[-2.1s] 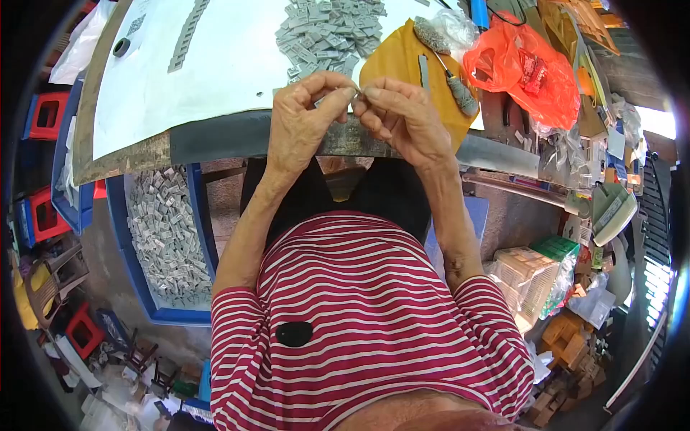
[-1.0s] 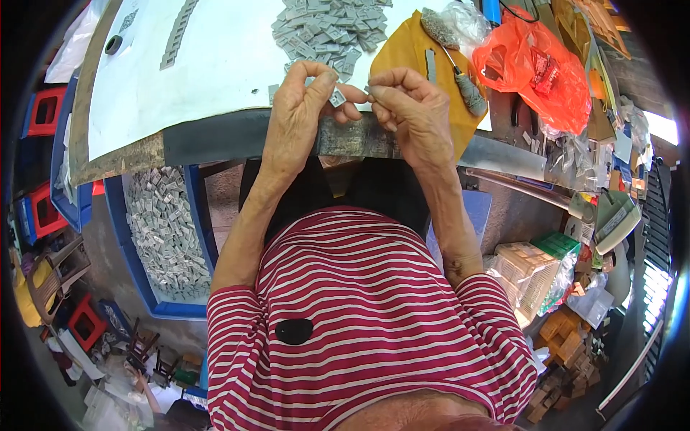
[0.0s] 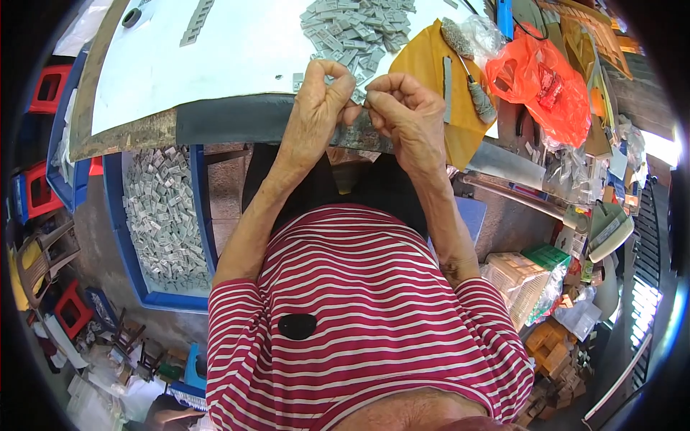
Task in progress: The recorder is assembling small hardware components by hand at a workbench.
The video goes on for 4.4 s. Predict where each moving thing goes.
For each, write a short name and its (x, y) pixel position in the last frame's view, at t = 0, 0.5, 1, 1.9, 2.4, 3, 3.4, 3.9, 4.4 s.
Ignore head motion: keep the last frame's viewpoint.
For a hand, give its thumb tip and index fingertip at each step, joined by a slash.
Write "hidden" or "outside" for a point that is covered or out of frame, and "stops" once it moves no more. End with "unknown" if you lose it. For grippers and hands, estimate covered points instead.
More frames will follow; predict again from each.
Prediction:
small grey plastic plate: (357, 96) (375, 89) (368, 91) (368, 101) (368, 100) (368, 97) (368, 90) (369, 85) (367, 83)
tiny shiny metal clip: (367, 95) (381, 92) (383, 90) hidden hidden hidden hidden hidden hidden
left hand: (350, 76)/(349, 84) (371, 88)/(370, 82) (365, 91)/(372, 79) (364, 91)/(371, 83) (362, 91)/(371, 84) (366, 91)/(373, 83) (360, 87)/(369, 76) (361, 78)/(368, 66) (360, 78)/(363, 74)
right hand: (370, 96)/(369, 91) (390, 93)/(387, 86) (388, 94)/(388, 88) (379, 101)/(379, 99) (381, 100)/(379, 96) (378, 99)/(379, 96) (379, 98)/(383, 95) (383, 89)/(386, 84) (374, 83)/(375, 84)

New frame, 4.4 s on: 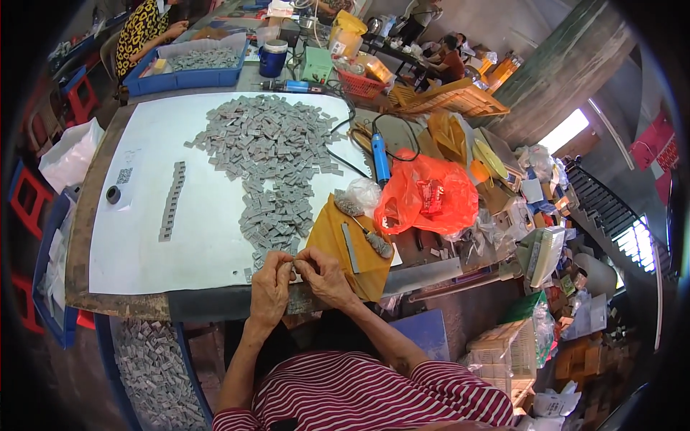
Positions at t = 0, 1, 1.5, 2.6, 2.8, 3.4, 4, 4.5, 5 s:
small grey plastic plate: (293, 265) (321, 261) (338, 256) (278, 250) (270, 251) (192, 261) (167, 253) (166, 250) (165, 245)
left hand: (287, 264)/(289, 260) (321, 267)/(318, 256) (338, 263)/(335, 253) (281, 259)/(276, 247) (272, 261)/(267, 250) (196, 266)/(190, 259) (168, 256)/(163, 248) (163, 251)/(160, 245) (160, 246)/(159, 239)
right hand: (298, 264)/(299, 263) (327, 255)/(327, 262) (343, 246)/(341, 255) (335, 233)/(333, 241) (335, 235)/(332, 243) (348, 240)/(345, 244) unknown

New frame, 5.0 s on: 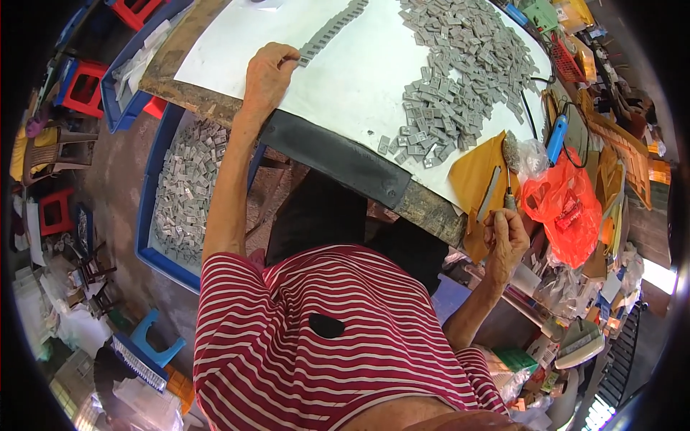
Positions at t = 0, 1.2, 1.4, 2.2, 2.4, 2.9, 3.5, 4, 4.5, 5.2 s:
left hand: (294, 61)/(295, 55) (342, 111)/(351, 102) (342, 111)/(351, 103) (342, 113)/(350, 107) (384, 131)/(394, 125) (450, 176)/(455, 173) (462, 171)/(460, 183) (454, 176)/(444, 187) (447, 180)/(436, 189) (395, 137)/(394, 133)
right hand: (501, 213)/(495, 214) (506, 173)/(508, 170) (501, 174)/(505, 172) (506, 172)/(510, 171) (504, 172)/(507, 169) (484, 176)/(489, 172) (469, 193)/(474, 185) (456, 197)/(462, 188) (454, 190)/(450, 187) (450, 203)/(448, 205)

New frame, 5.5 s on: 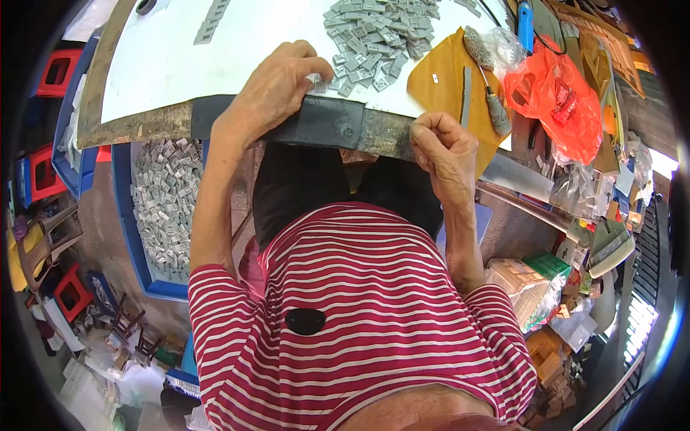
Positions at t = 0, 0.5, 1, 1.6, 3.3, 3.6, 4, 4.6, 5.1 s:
small grey plastic plate: (317, 83) (311, 82) (312, 71) (383, 85) (389, 113) (388, 114) (388, 124) stops
tiny shiny metal clip: hidden hidden hidden (404, 103) (394, 114) (393, 115) hidden hidden hidden
left hand: (307, 79)/(323, 69) (304, 79)/(313, 72) (305, 78)/(316, 61) (372, 81)/(393, 67) (385, 114)/(393, 105) (384, 115)/(391, 109) (386, 117)/(392, 109) (382, 136)/(390, 120) (386, 137)/(395, 116)
right hand: (415, 126)/(415, 130) (407, 129)/(407, 134) (405, 125)/(405, 128) (411, 104)/(409, 105) (401, 119)/(397, 119) (400, 120)/(396, 117) (397, 124)/(394, 121) (397, 127)/(395, 129) (398, 124)/(395, 126)

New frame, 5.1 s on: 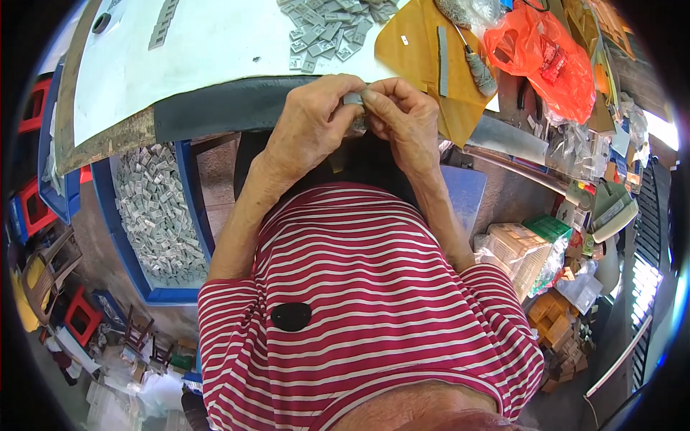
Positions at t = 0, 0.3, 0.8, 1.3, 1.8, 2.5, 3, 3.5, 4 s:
small grey plastic plate: (353, 98) (353, 97) (359, 97) (362, 96) (362, 97) (315, 85) (155, 69) (152, 71) (153, 62)
tiny shiny metal clip: hidden hidden hidden (368, 96) (367, 96) (327, 82) (165, 64) (161, 65) (162, 58)
left hand: (357, 108)/(363, 85) (353, 110)/(359, 84) (356, 110)/(362, 85) (356, 108)/(360, 84) (360, 108)/(361, 84) (318, 93)/(315, 73) (166, 68)/(161, 58) (160, 74)/(157, 63) (157, 66)/(153, 57)
right hand: (368, 94)/(366, 96) (367, 100)/(365, 95) (373, 96)/(370, 94) (382, 90)/(371, 89) (377, 91)/(373, 90) (365, 91)/(361, 87) outside/(543, 421) outside outside

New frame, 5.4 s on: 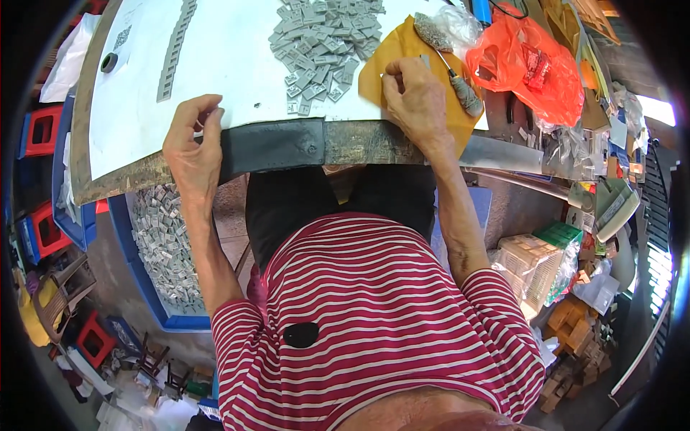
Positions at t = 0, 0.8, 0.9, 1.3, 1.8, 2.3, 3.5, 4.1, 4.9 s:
small grey plastic plate: hidden hidden hidden hidden hidden (346, 81) (345, 90) (350, 103) (345, 116)
tiny shiny metal clip: (383, 75) hidden hidden hidden hidden (394, 82) (358, 96) (356, 106) hidden
left hand: (216, 112)/(216, 101) (276, 112)/(280, 100) (279, 110)/(283, 98) (323, 87)/(327, 77) (341, 78)/(349, 62) (343, 87)/(343, 80) (335, 93)/(333, 81) (339, 111)/(338, 96) (340, 122)/(341, 110)
right hand: (390, 78)/(394, 73) (379, 78)/(381, 73) (380, 78)/(381, 73) (382, 79)/(387, 75) (389, 83)/(394, 78) (400, 83)/(405, 81) (365, 97)/(363, 94) (365, 104)/(364, 103) (357, 111)/(357, 105)

